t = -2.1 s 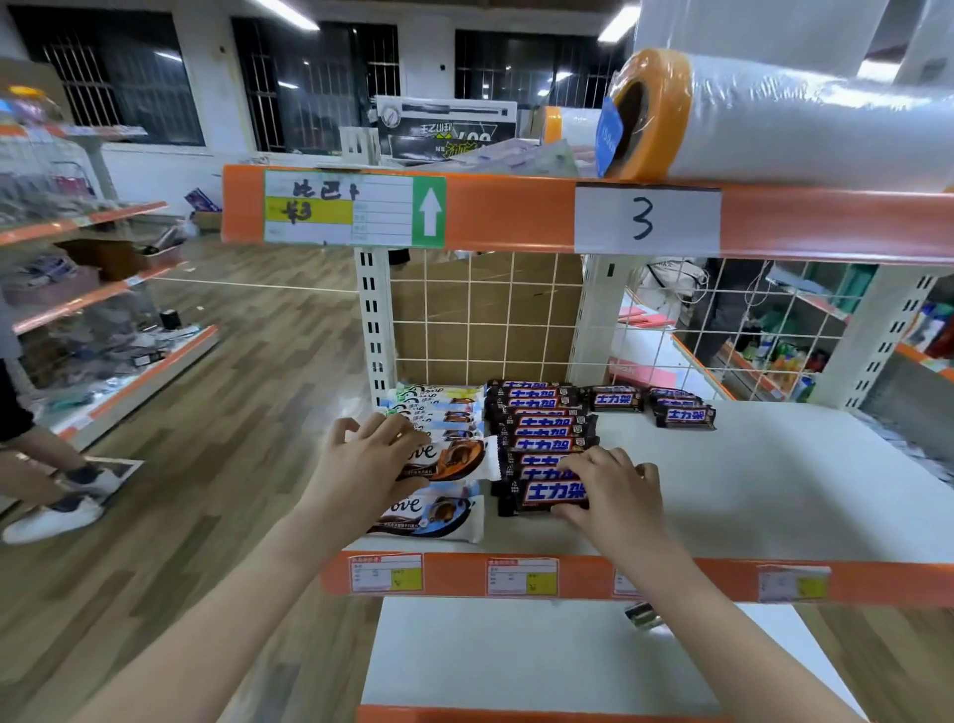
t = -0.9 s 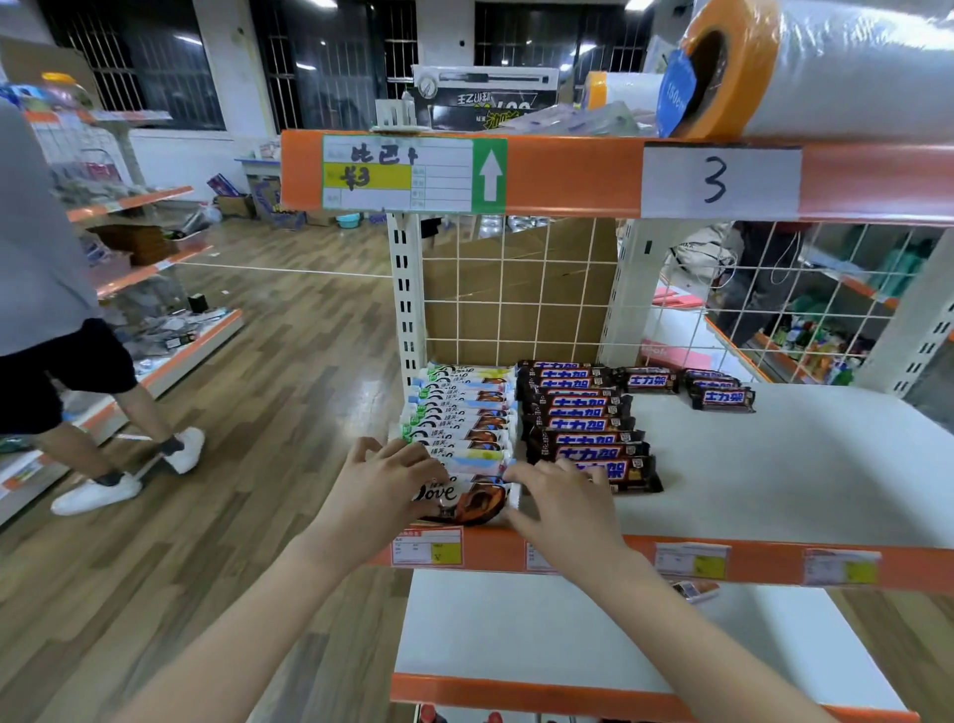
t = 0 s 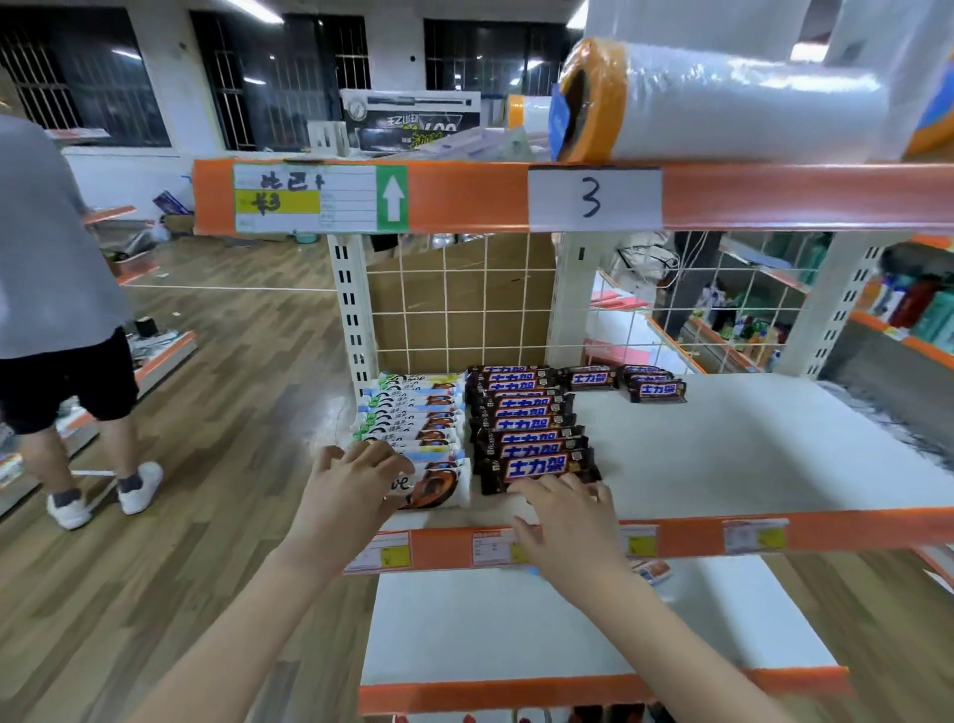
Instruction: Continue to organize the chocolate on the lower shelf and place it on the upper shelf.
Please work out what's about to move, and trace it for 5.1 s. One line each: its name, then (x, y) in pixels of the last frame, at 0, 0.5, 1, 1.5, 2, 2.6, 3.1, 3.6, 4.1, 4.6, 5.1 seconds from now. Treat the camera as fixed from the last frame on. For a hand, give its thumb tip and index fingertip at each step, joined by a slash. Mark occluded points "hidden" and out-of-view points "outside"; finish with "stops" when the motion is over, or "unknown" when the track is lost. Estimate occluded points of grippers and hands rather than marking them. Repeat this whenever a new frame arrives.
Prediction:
light blue Dove bar: hidden (557, 552) (557, 552) (557, 552) (557, 552) (557, 552) (557, 552) (557, 552) (557, 552) (559, 552) (584, 577)
white and dark brown Dove bar: hidden (633, 574) (633, 574) (633, 574) (633, 574) (633, 574) (633, 574) (633, 574) (633, 576) (625, 593) (619, 601)
left hand: (397, 515)/(403, 484) (518, 555)/(523, 518) (716, 635)/(708, 599) outside/(757, 717) outside outside (665, 695)/(660, 674) (587, 639)/(583, 621) (575, 588)/(554, 558) (555, 573)/(543, 545) (571, 597)/(567, 582)
right hand: (508, 516)/(504, 484) (670, 557)/(653, 522) (838, 660)/(808, 612) outside outside outside (746, 697)/(731, 671) (663, 630)/(650, 599) (645, 595)/(636, 561) (636, 596)/(632, 572) (633, 597)/(630, 608)

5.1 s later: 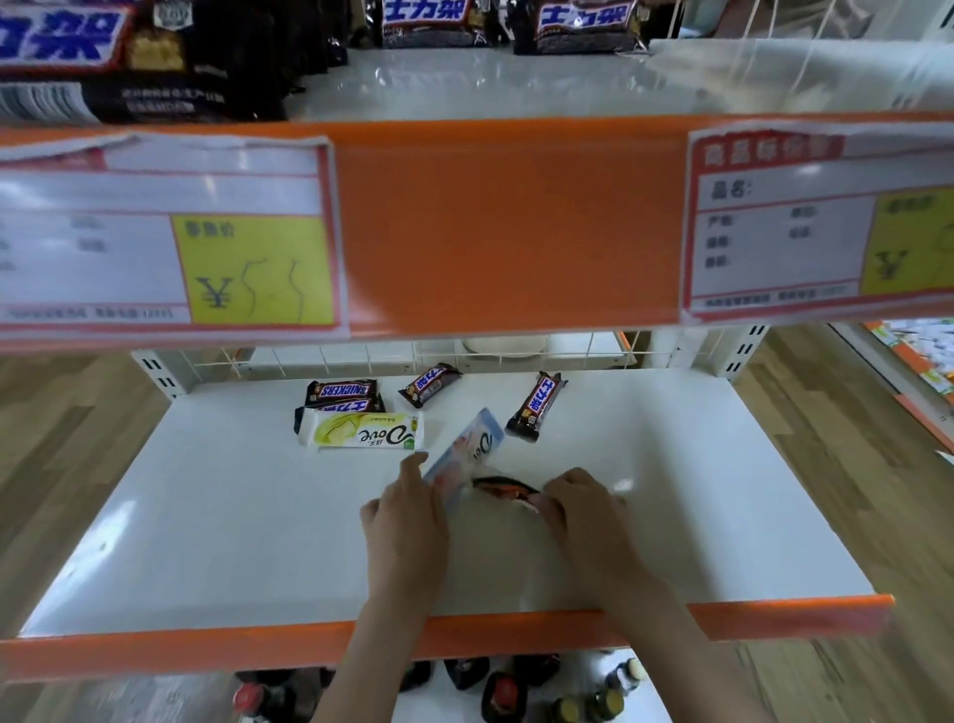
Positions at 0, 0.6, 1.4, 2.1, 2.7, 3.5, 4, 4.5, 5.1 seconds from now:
light blue Dove bar: (458, 458) (425, 503) (442, 523) (380, 639) hidden hidden hidden hidden hidden
white and dark brown Dove bar: (522, 493) (575, 509) (578, 525) (657, 577) hidden hidden outside outside outside
left hand: (430, 489)/(431, 465) (453, 513)/(412, 497) (424, 620)/(400, 575) outside/(318, 666) unknown
right hand: (531, 488)/(532, 506) (557, 502)/(586, 483) (592, 594)/(602, 537) (667, 695)/(695, 582) unknown

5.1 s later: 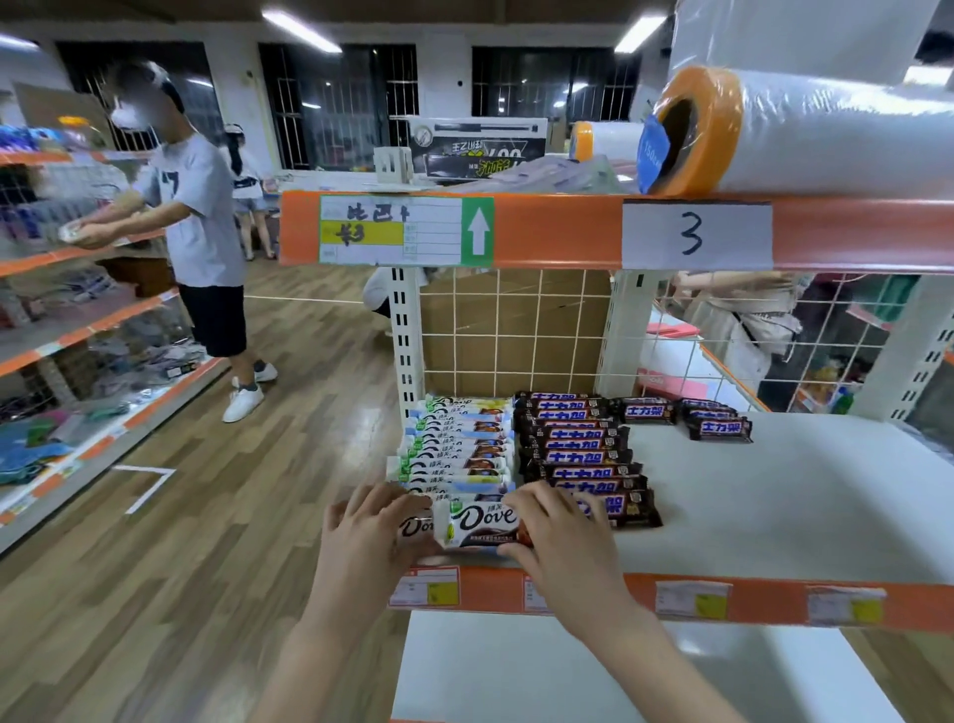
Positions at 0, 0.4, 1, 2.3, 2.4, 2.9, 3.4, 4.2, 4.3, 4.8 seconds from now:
white and dark brown Dove bar: (495, 520) (460, 523) (451, 536) stops
left hand: (439, 541)/(429, 512) (404, 574)/(393, 510) (413, 556)/(397, 495) (565, 647)/(526, 591) (594, 679)/(550, 621) outside outside outside outside outside/(655, 715)
right hand: (495, 557)/(509, 507) (455, 565)/(467, 514) (463, 534)/(460, 524) (692, 644)/(675, 604) (726, 680)/(710, 644) outside outside outside outside outside/(755, 714)

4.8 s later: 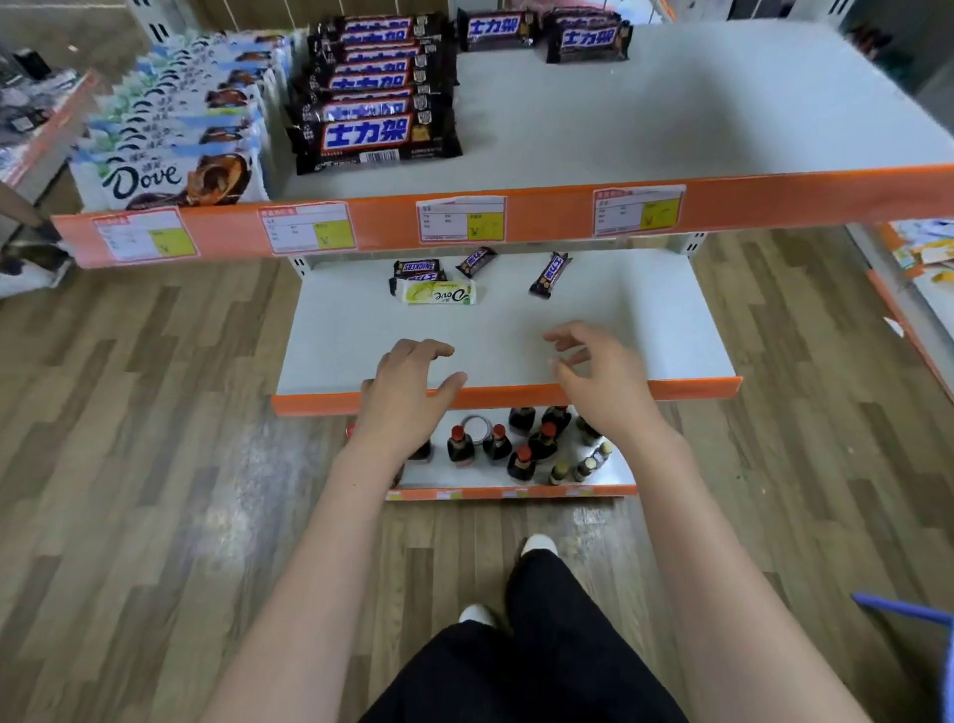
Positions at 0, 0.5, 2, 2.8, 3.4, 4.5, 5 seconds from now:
yellow and white Dove bar: (437, 292) (437, 292) (454, 326) (495, 340) (481, 335) (435, 288) (424, 132)
small Snickers bar: (550, 274) (550, 274) (529, 301) (535, 322) (568, 318) (587, 285) (603, 138)
left hand: (460, 370)/(452, 348) (476, 361)/(470, 346) (466, 316)/(454, 312) (499, 345)/(491, 324) (482, 366)/(473, 338) (441, 333)/(417, 279) (426, 176)/(404, 106)
right hand: (556, 357)/(543, 335) (536, 351)/(528, 336) (537, 314)/(537, 313) (536, 322)/(537, 309) (577, 350)/(575, 318) (599, 321)/(589, 273) (630, 186)/(619, 113)

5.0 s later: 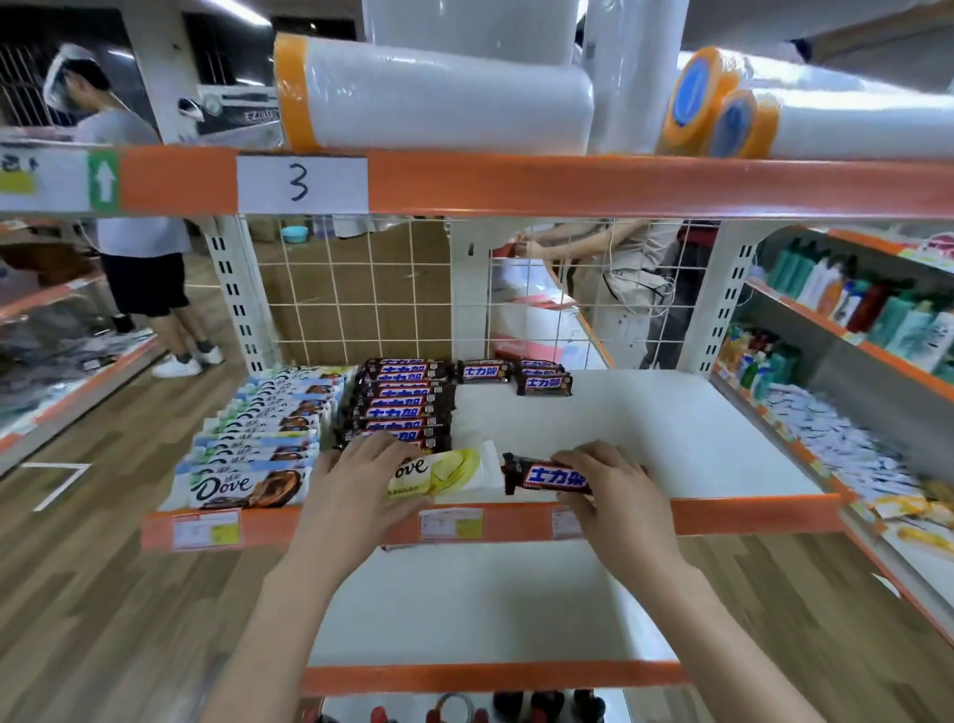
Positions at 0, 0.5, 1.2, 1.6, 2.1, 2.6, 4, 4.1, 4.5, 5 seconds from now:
yellow and white Dove bar: (429, 474) (447, 392) (416, 371) (403, 374) (403, 394) (385, 419) (252, 486) (251, 487) (242, 488) (253, 470)
small Snickers bar: (549, 476) (521, 395) (488, 370) (481, 383) stops
left hand: (428, 503)/(418, 459) (448, 399)/(440, 365) (423, 377)/(411, 348) (409, 383)/(395, 355) (408, 405)/(396, 374) (384, 436)/(373, 402) (236, 491)/(236, 466) (231, 493)/(234, 466) (222, 494)/(235, 465) (228, 475)/(239, 449)
right hand: (571, 507)/(557, 464) (528, 396)/(518, 366) (491, 368)/(485, 345) (477, 379)/(480, 358) (498, 365)/(490, 346) (496, 393)/(487, 372) (290, 461)/(301, 445) (284, 467)/(294, 450) (274, 485)/(288, 465) (281, 466)/(294, 447)

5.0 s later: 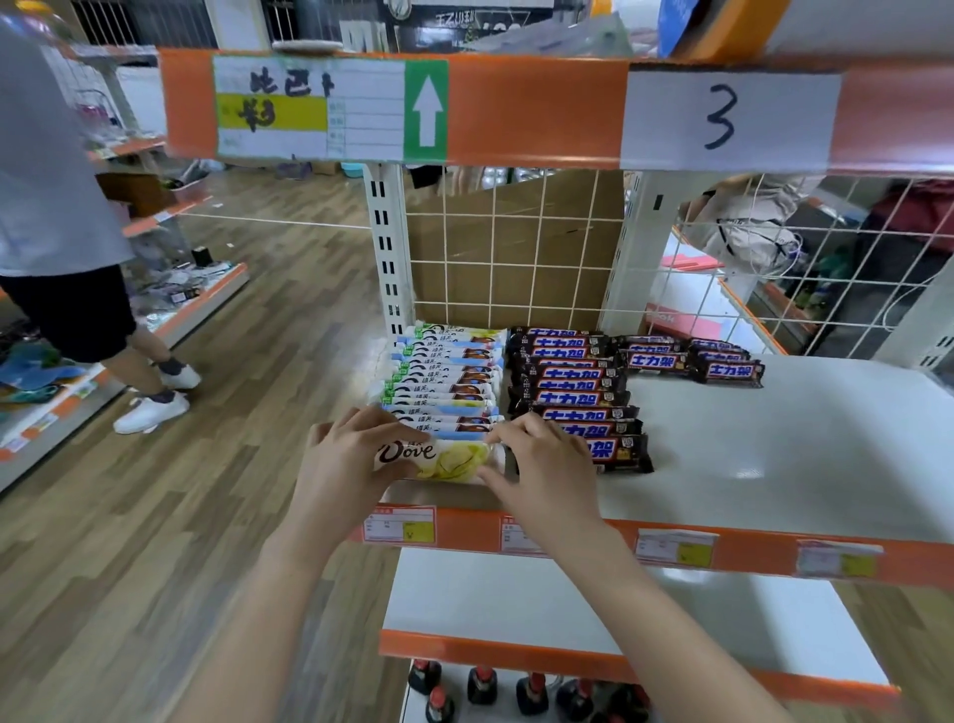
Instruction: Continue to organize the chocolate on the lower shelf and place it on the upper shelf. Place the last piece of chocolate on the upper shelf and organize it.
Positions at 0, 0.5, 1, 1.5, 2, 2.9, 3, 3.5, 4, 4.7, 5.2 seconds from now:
small Snickers bar: hidden hidden hidden hidden hidden (553, 534) (553, 534) (553, 534) (553, 534) (529, 513) (533, 532)
left hand: (413, 466)/(425, 438) (417, 477)/(419, 444) (496, 526)/(508, 489) (682, 598)/(688, 544) outside/(835, 662) outside outside (618, 696)/(610, 652) (558, 632)/(553, 601) (545, 534)/(539, 504) (537, 548)/(540, 523)
right hand: (475, 462)/(483, 440) (496, 475)/(502, 444) (612, 509)/(602, 472) (831, 598)/(813, 554) outside outside outside (702, 685)/(679, 647) (621, 612)/(609, 588) (582, 531)/(566, 494) (587, 537)/(583, 512)

